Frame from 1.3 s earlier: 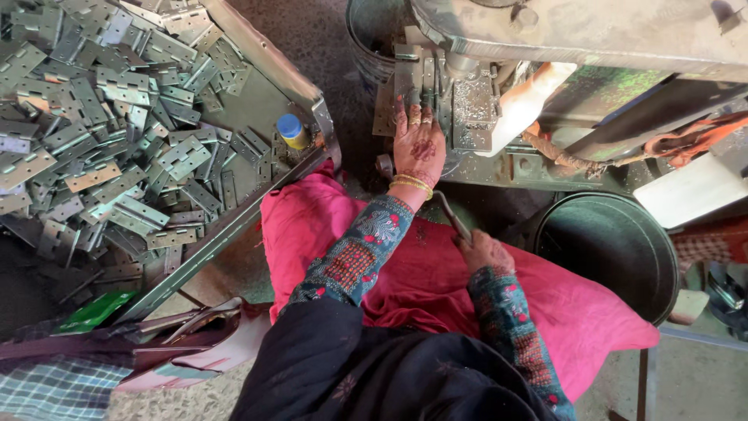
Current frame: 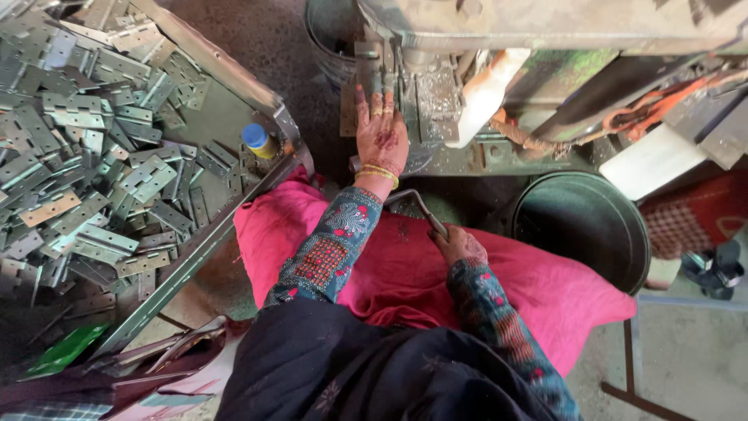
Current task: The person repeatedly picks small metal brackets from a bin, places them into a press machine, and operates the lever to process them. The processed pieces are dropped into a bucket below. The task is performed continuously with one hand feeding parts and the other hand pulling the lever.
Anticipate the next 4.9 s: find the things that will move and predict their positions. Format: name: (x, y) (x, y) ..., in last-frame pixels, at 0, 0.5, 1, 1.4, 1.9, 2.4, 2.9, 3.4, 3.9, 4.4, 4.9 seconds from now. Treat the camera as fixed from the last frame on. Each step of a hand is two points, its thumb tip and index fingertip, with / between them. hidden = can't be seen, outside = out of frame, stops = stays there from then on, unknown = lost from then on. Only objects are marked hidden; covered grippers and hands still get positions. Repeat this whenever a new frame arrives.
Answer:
small steel hinge: (383, 77) (385, 73) (386, 69) (382, 54) (384, 51) (394, 101) (402, 100) (400, 116) (403, 125) (414, 133) (401, 121)
bent metal lever handle: (425, 210) (428, 208) (428, 207) (431, 200) (432, 209) (434, 199) stops
left hand: (398, 117)/(392, 106) (397, 114)/(391, 100) (399, 110)/(393, 98) (396, 99)/(390, 88) (399, 91)/(394, 80) (406, 153)/(398, 125) (420, 133)/(415, 121) (410, 158)/(409, 142) (403, 135)/(397, 116) (412, 164)/(423, 132) (410, 164)/(407, 137)
right hand: (432, 230)/(444, 233) (433, 232)/(447, 238) (433, 233)/(447, 237) (438, 229)/(452, 226) (437, 231)/(447, 235) (449, 209)/(462, 202) (447, 212)/(458, 207) (448, 214)/(459, 209) (450, 217)/(460, 209) stops

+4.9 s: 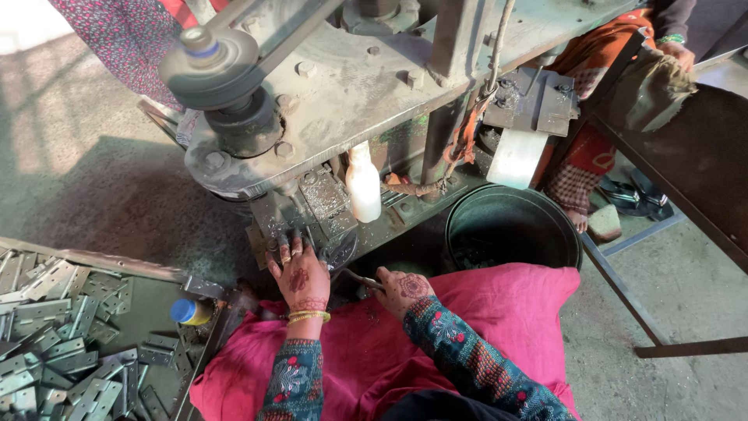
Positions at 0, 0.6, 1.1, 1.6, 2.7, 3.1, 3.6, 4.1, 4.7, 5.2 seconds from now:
small steel hinge: (293, 235) (292, 237) (286, 223) (287, 224) (283, 227) (283, 230) (282, 229) (277, 222) (273, 224) (272, 212)
left hand: (320, 263)/(306, 244) (317, 265)/(305, 246) (308, 250)/(303, 239) (312, 254)/(301, 239) (309, 252)/(303, 242) (309, 253)/(301, 240) (308, 253)/(302, 243) (306, 245)/(301, 239) (298, 241)/(291, 232) (300, 233)/(292, 229)
right hand: (375, 293)/(382, 281) (374, 293)/(383, 283) (378, 297)/(383, 285) (378, 292)/(384, 280) (376, 294)/(383, 281) (375, 294)/(381, 281) (372, 294)/(382, 280) (374, 295)/(383, 280) (383, 299)/(390, 284) (386, 300)/(401, 291)

